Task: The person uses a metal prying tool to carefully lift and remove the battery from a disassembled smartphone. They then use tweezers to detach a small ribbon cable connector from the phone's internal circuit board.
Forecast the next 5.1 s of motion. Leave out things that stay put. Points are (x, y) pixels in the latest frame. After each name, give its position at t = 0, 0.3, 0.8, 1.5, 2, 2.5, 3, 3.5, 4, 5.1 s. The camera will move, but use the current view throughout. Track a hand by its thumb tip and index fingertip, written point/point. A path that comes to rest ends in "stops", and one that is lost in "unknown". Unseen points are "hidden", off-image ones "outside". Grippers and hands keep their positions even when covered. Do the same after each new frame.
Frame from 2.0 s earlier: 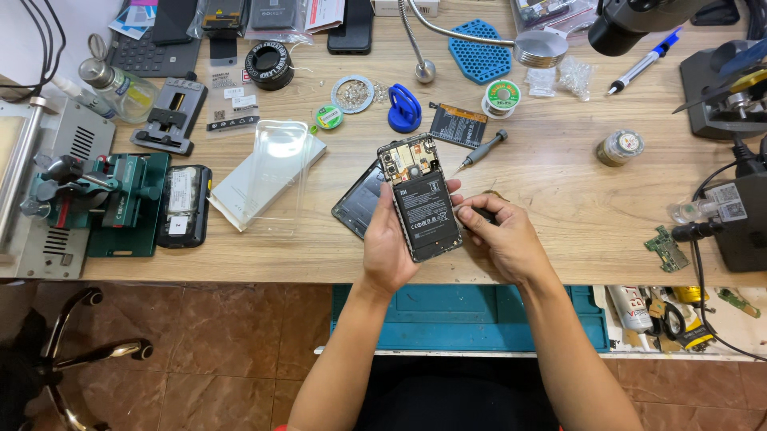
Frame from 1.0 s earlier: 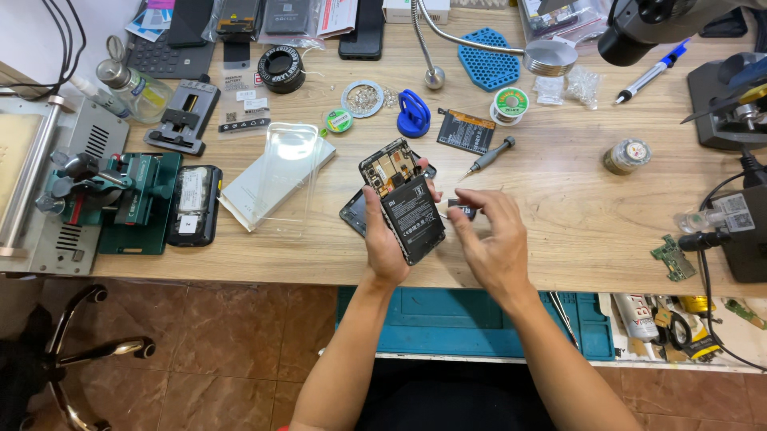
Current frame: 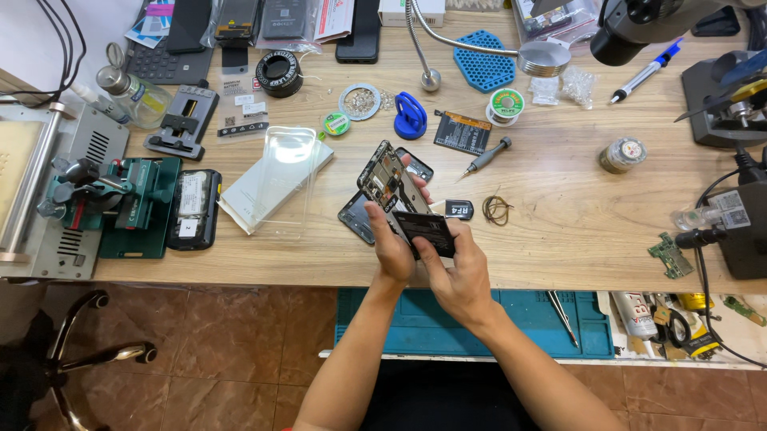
opened smartphone chassis: (395, 192) (385, 205) (396, 216) (398, 220) (401, 220) (399, 221) (413, 216) (426, 207) (423, 208) (433, 208)
black phone battery with white print: (424, 233) (469, 200) (525, 179) (535, 169) (510, 206) stops
black battery with orange flex cable: (461, 133) (461, 133) (461, 133) (461, 133) (461, 133) (453, 129) (506, 170) (492, 182) (492, 191) (495, 193)
left hand: (365, 211)/(408, 169) (346, 210)/(397, 170) (357, 203)/(419, 183) (362, 205)/(420, 187) (364, 203)/(424, 187) (363, 205)/(425, 191) (383, 208)/(431, 195) (425, 222)/(436, 193) (429, 223)/(432, 194) (436, 216)/(437, 197)
right hand: (421, 245)/(433, 241) (470, 210)/(467, 209) (539, 184)/(549, 163) (543, 187)/(547, 172) (508, 173)/(507, 178) (460, 157)/(472, 118) (520, 177)/(521, 168) (504, 197)/(516, 183) (506, 184)/(509, 173) (452, 220)/(452, 215)

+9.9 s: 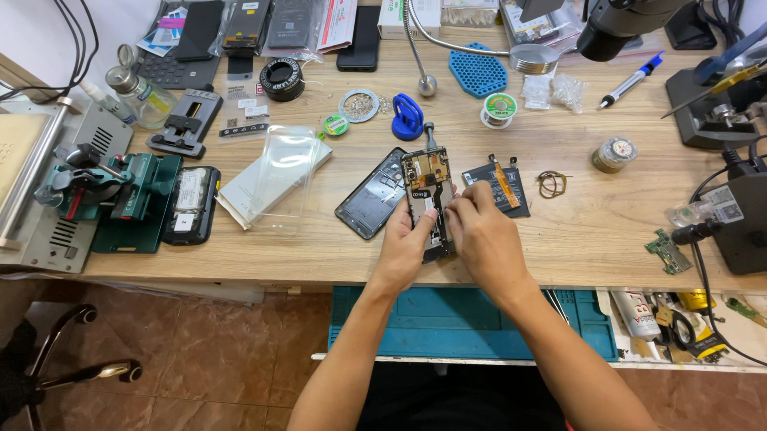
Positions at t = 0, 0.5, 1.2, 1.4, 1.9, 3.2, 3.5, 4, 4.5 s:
left hand: (435, 212)/(438, 192) (436, 210)/(437, 196) (436, 206)/(439, 196) (439, 210)/(444, 197) (434, 212)/(442, 198) (405, 200)/(436, 182) (387, 196)/(428, 181) stops
right hand: (451, 215)/(454, 215) (453, 215)/(451, 213) (446, 210)/(445, 210) (446, 207)/(447, 211) (447, 209)/(451, 213) (463, 233)/(453, 225) (429, 252)/(418, 220) (415, 229)/(421, 228) (415, 227)/(423, 226)

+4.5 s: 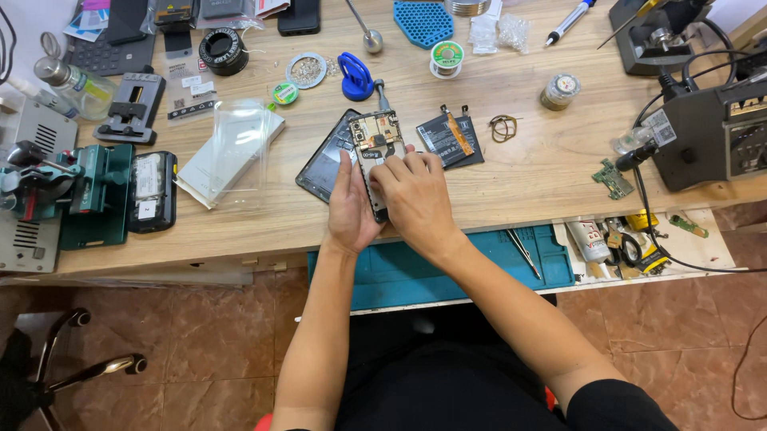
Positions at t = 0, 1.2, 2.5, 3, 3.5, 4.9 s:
opened smartphone chassis: (381, 165) (408, 175) (451, 184) (448, 185) (451, 183) (462, 256)
left hand: (341, 154)/(388, 139) (372, 160)/(420, 148) (416, 163)/(465, 164) (411, 164)/(461, 164) (415, 167)/(464, 163) (420, 250)/(471, 231)
right hand: (371, 184)/(378, 182) (390, 190)/(399, 186) (433, 197)/(438, 194) (431, 198)/(435, 195) (435, 202)/(441, 199) (530, 266)/(532, 257)

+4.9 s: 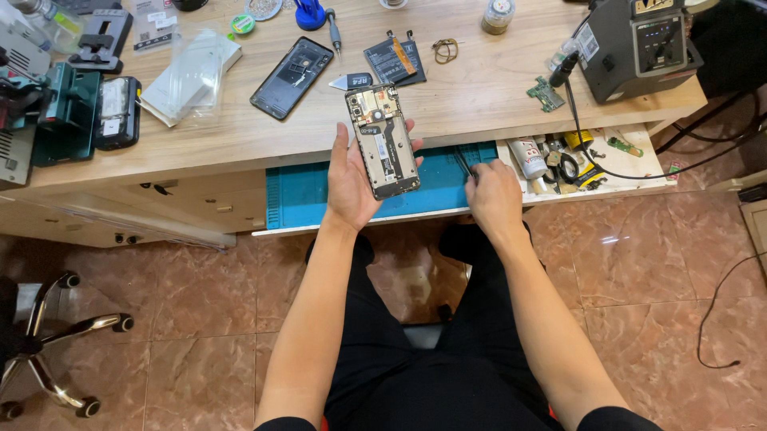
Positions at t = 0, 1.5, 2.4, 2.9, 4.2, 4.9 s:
opened smartphone chassis: (382, 141) (359, 74) (355, 81) (351, 81) (338, 78) (331, 72)
metal tweezers: (465, 165) (375, 94) (370, 100) (366, 97) (353, 88) (348, 93)
left hand: (341, 131)/(392, 120) (375, 98)/(367, 61) (365, 103)/(361, 70) (362, 102)/(356, 70) (351, 97)/(345, 68) (346, 97)/(332, 61)
right hand: (471, 185)/(474, 177) (392, 107)/(385, 104) (387, 114)/(379, 109) (381, 112)/(372, 106) (383, 101)/(368, 96) (369, 108)/(361, 100)

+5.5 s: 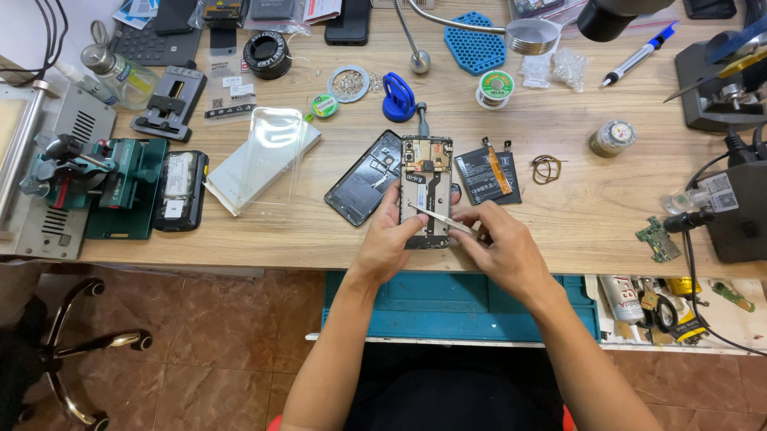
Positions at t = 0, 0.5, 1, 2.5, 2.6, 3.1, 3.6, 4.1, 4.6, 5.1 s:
opened smartphone chassis: (427, 193) (424, 193) (424, 193) (405, 188) (406, 189) (405, 190) (403, 185) (412, 174) (417, 180) (416, 180)
metal tweezers: (443, 219) (439, 214) (440, 213) (438, 212) (439, 213) (448, 221) (446, 205) (455, 192) (462, 204) (459, 202)
left hand: (438, 226)/(423, 182) (436, 223)/(423, 181) (434, 224)/(421, 180) (434, 211)/(432, 189) (432, 211)/(432, 190) (435, 210)/(435, 188) (433, 204)/(430, 184) (439, 195)/(436, 177) (446, 201)/(443, 184) (445, 200)/(441, 183)
right hand: (452, 238)/(455, 223) (457, 227)/(455, 221) (460, 218)/(455, 221) (445, 225)/(434, 210) (445, 225)/(434, 210) (443, 238)/(444, 216) (453, 218)/(447, 212) (466, 204)/(459, 203) (464, 220)/(464, 206) (470, 211)/(462, 212)

